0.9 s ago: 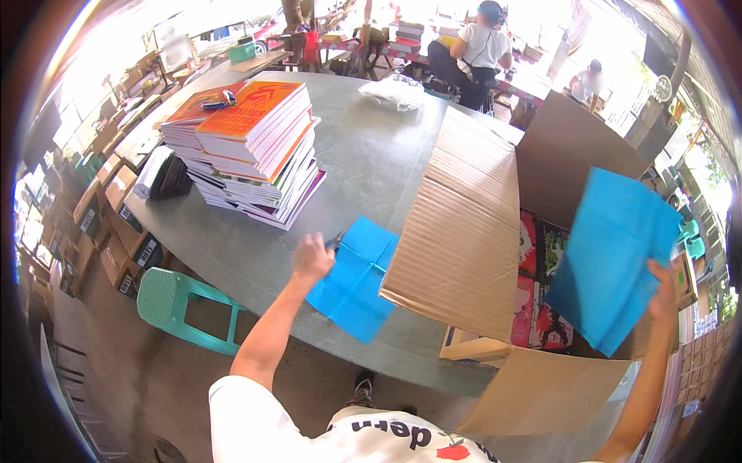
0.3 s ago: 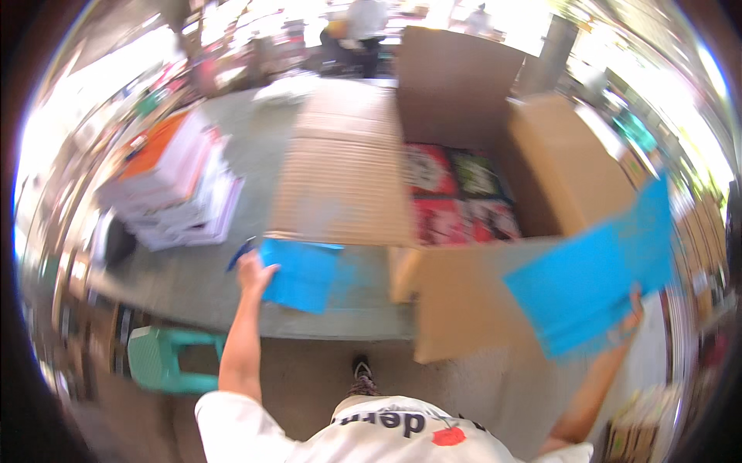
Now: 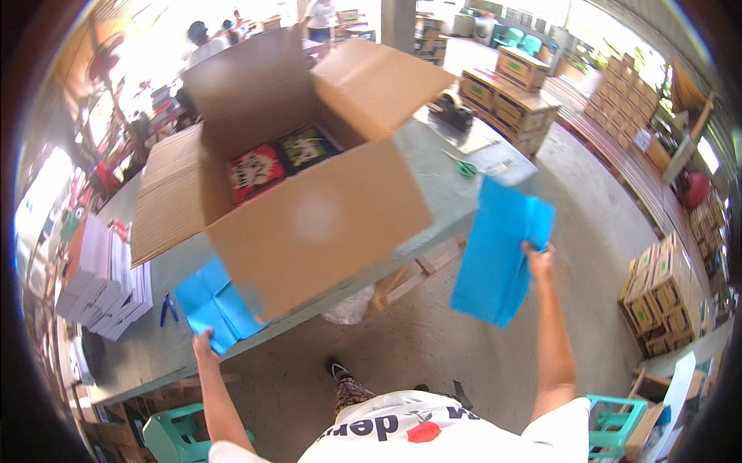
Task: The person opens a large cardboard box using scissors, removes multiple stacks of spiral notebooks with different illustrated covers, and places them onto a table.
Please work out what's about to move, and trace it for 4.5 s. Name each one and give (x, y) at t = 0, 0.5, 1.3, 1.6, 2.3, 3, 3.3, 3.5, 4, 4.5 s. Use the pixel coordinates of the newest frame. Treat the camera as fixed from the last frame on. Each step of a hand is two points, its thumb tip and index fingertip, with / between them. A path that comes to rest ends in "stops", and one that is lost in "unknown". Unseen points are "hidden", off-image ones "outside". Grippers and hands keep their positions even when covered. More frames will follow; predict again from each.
blue paper sheet: (501, 251) (529, 288) (489, 153) (432, 127) (363, 152) (369, 90) (369, 95) (369, 95) (369, 95) hidden
blue paper sheet: (217, 306) (497, 270) (490, 148) (440, 118) (368, 143) (373, 85) stops
wooden block: hidden (382, 77) (382, 77) (382, 77) (380, 74) (399, 43) (384, 71) stops
left hand: (212, 332)/(211, 327) (478, 284)/(474, 280) (453, 167)/(443, 161) (431, 148)/(421, 149) (384, 176)/(378, 175) (375, 99)/(373, 101) (389, 111)/(384, 115) (403, 142)/(394, 141) (398, 222)/(384, 224) (314, 294)/(284, 292)
right hand: (518, 245)/(524, 239) (530, 276)/(527, 274) (510, 148)/(506, 146) (452, 113)/(445, 113) (379, 89)/(382, 84) (406, 46)/(403, 50) (378, 75)/(384, 74) (378, 92)/(386, 83) (367, 115)/(356, 110) (383, 118)/(371, 93)

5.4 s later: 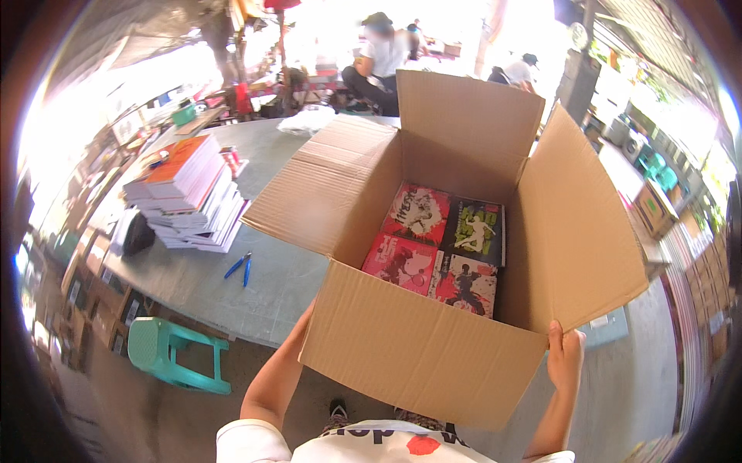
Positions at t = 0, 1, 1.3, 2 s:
large open cardboard box: (441, 249) (503, 212) stops
blue-handled cutting pliers: (242, 266) (242, 266) (244, 268) (185, 274)
left hand: (352, 307)/(347, 272) (394, 277)/(385, 252) (249, 287)/(246, 279) (203, 289)/(202, 282)
right hand: (552, 319)/(551, 342) (623, 250)/(631, 244) (465, 317)/(461, 285) (100, 370)/(83, 360)

